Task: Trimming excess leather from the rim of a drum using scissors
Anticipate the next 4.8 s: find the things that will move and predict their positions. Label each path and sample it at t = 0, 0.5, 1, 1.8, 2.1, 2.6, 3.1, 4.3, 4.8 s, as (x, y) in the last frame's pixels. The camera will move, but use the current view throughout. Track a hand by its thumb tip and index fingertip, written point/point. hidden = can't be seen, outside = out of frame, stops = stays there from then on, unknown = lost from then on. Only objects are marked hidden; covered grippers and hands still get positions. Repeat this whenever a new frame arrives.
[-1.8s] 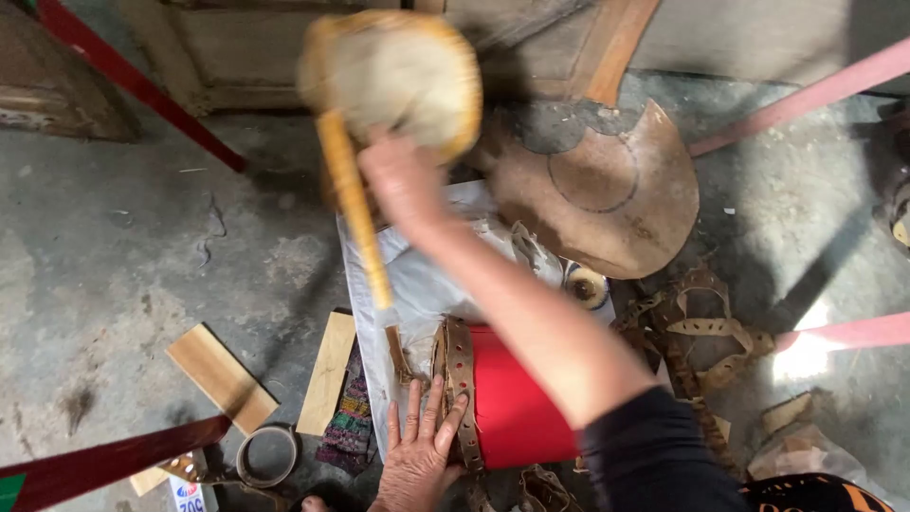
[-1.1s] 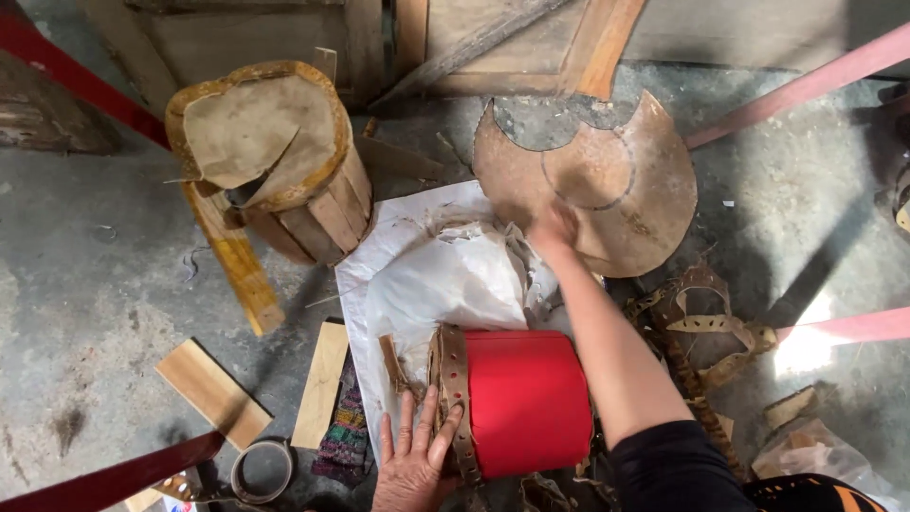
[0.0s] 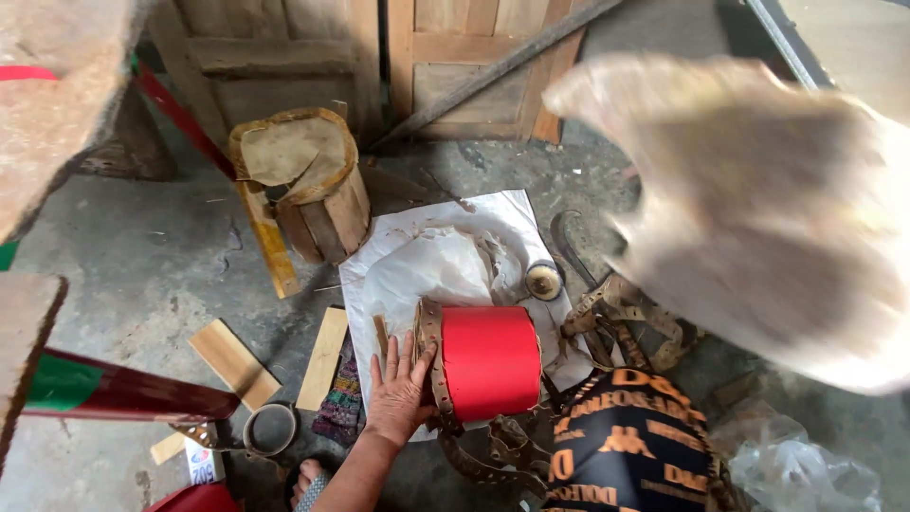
large cut sheet of hide: hidden hidden (807, 372) (719, 393) (719, 393) (719, 393) (719, 393) hidden hidden
perforated leather strip: (432, 358) (432, 358) (432, 358) (432, 358) (438, 366) (441, 370) (441, 374) (450, 367) (454, 367)
left hand: (438, 413)/(431, 345) (436, 415)/(432, 347) (438, 417)/(433, 348) (436, 414)/(433, 344) (437, 413)/(436, 343) (440, 420)/(435, 348) (440, 424)/(430, 351) (448, 417)/(424, 355) (453, 412)/(435, 374)

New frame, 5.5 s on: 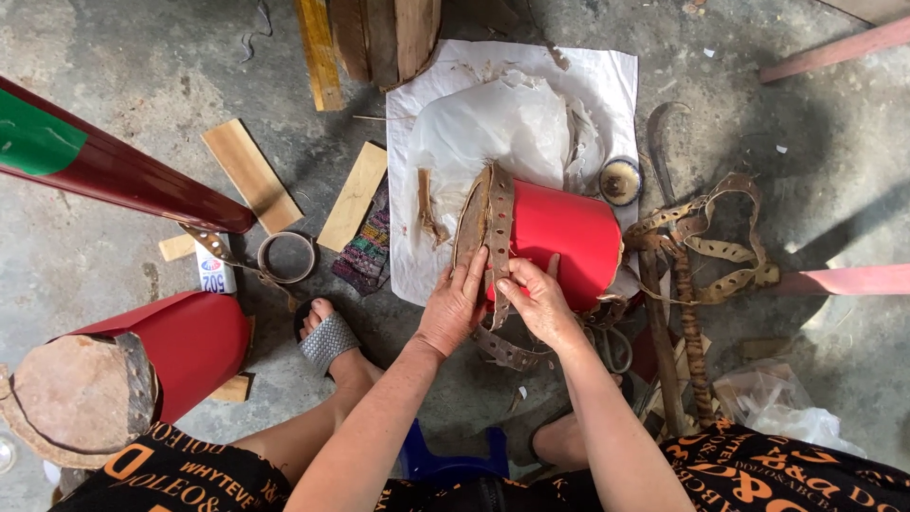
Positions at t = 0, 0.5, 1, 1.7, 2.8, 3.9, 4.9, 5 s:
red drum with hide head: (546, 242) (547, 245) (546, 248) (549, 244) (550, 246) (558, 263) (553, 256) (553, 255)
perforated leather strip: (499, 245) (496, 247) (490, 244) (503, 248) (490, 244) (480, 236) stops
left hand: (487, 306)/(484, 248) (482, 306)/(481, 249) (474, 309)/(472, 253) (487, 289)/(480, 257) (473, 289)/(476, 236) (477, 297)/(473, 245) (478, 305)/(454, 277) (476, 305)/(455, 279)
right hand: (500, 286)/(498, 277) (491, 289)/(494, 278) (478, 294)/(487, 284) (500, 283)/(497, 282) (481, 288)/(484, 281) (504, 246)/(473, 222) (513, 249)/(481, 223) (514, 250)/(482, 223)

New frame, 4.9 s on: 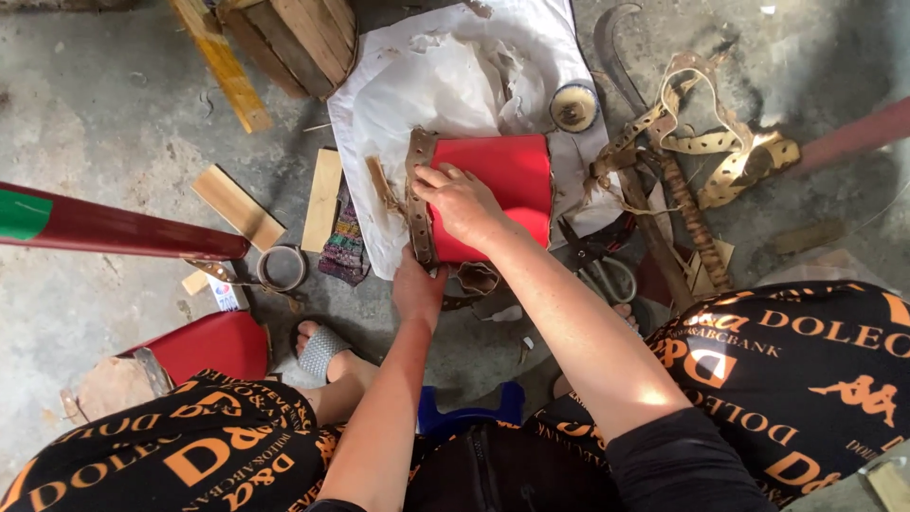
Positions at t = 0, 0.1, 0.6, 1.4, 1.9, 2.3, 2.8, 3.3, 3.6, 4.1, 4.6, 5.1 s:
red drum with hide head: (483, 196) (483, 195) (473, 195) (452, 199) (477, 191) (471, 193) (479, 191) stops
perforated leather strip: (419, 199) (420, 200) (423, 209) (445, 212) (445, 206) (433, 201) (435, 201) (424, 172) stops
left hand: (445, 266)/(416, 246) (444, 266)/(417, 247) (426, 279)/(392, 244) (436, 252)/(449, 260) (446, 266)/(434, 251) (433, 268)/(410, 236) (435, 268)/(429, 234) (421, 217)/(412, 193) (435, 217)/(413, 198) stops
right hand: (450, 202)/(415, 186) (451, 203)/(415, 186) (435, 206)/(422, 182) (431, 208)/(426, 182) (429, 209)/(424, 181) (429, 209)/(424, 182) (433, 209)/(429, 182) (440, 215)/(428, 187) (453, 210)/(428, 189) (503, 175)/(485, 144) (595, 270)/(609, 265) (610, 284)/(625, 263)

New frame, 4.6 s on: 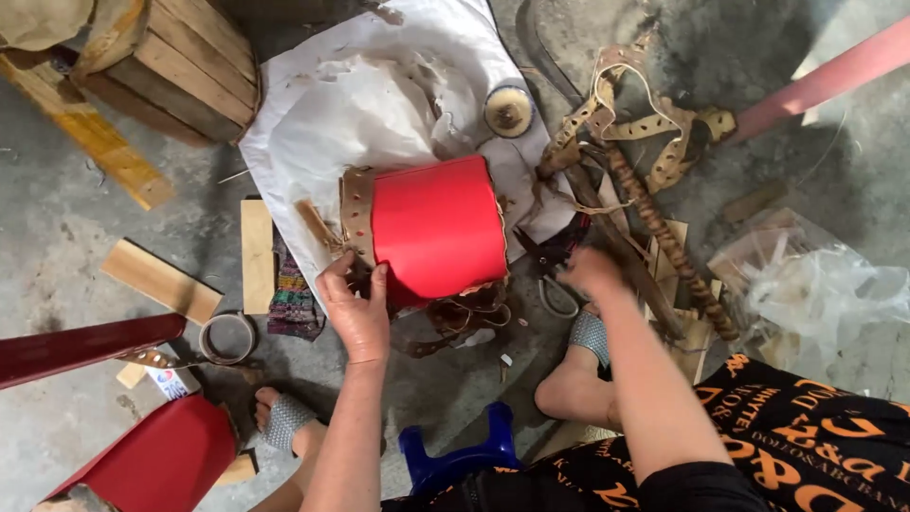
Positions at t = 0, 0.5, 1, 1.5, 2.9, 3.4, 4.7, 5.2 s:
large scissors with pale handles: (552, 277) (566, 272) (634, 229) (457, 292) (431, 261) (436, 265) (440, 262) (427, 259)
left hand: (383, 267)/(349, 256) (386, 267)/(353, 258) (380, 269)/(354, 263) (382, 268)/(355, 267) (379, 264)/(352, 261) (375, 258)/(354, 258) (352, 258)/(353, 265) (351, 258)/(355, 265)
right hand: (557, 278)/(569, 269) (574, 290)/(584, 265) (630, 241)/(638, 222) (464, 304)/(493, 302) (447, 266)/(486, 275) (450, 273)/(483, 273) (458, 276)/(482, 274) (450, 275)/(467, 271)

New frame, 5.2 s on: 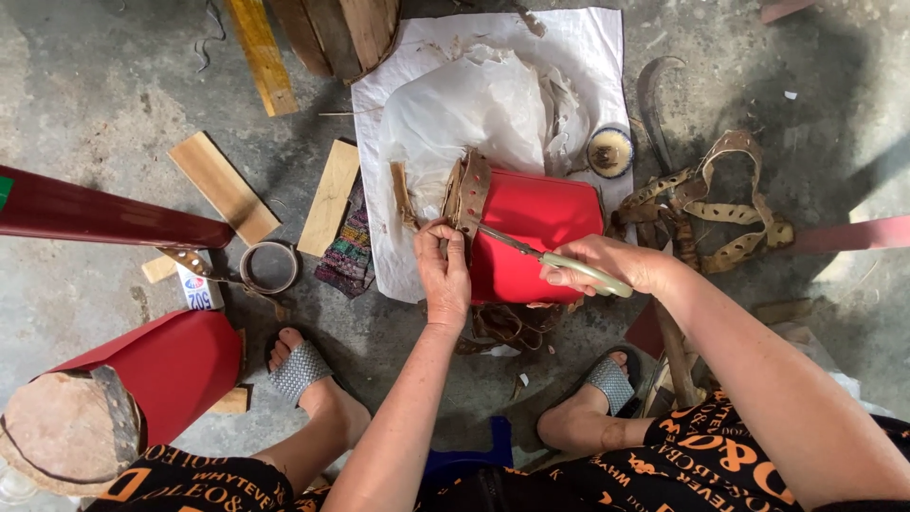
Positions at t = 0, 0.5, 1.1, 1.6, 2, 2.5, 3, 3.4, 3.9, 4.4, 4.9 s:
large scissors with pale handles: (557, 260) (542, 256) (541, 249) (540, 254) (537, 250) (534, 249) (535, 252) (529, 251) (537, 248) (533, 245) (530, 242)
right hand: (546, 282)/(557, 284) (533, 286)/(545, 283) (518, 269)/(545, 266) (532, 267)/(546, 275) (511, 264)/(545, 265) (507, 250)/(534, 269) (524, 257)/(540, 266) (504, 264)/(536, 266) (522, 250)/(543, 264) (521, 249)/(541, 258) (521, 227)/(541, 257)

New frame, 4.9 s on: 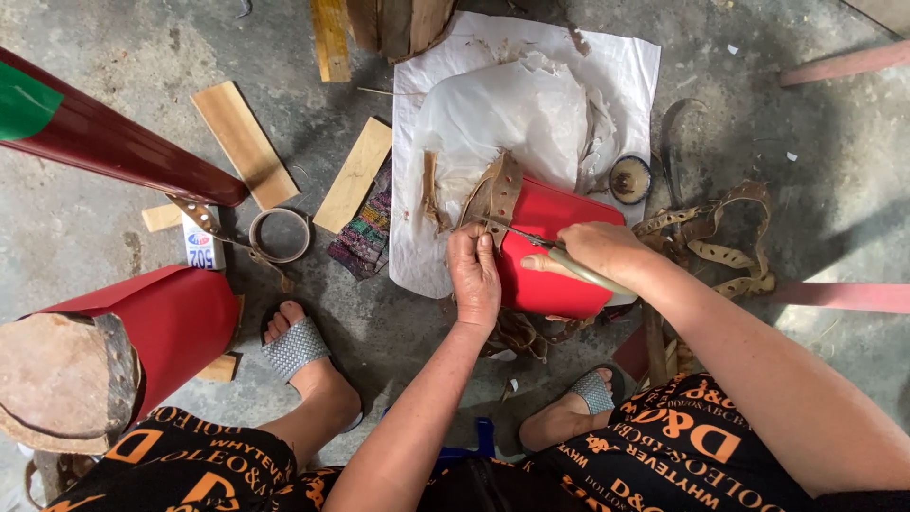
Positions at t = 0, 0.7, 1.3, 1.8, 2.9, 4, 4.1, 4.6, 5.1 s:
right hand: (555, 238)/(567, 269) (560, 249)/(572, 265) (531, 266)/(560, 260) (548, 246)/(555, 259) (546, 246)/(561, 263) (551, 253)/(565, 270) (555, 251)/(567, 268) (544, 257)/(567, 271) (550, 247)/(576, 260)

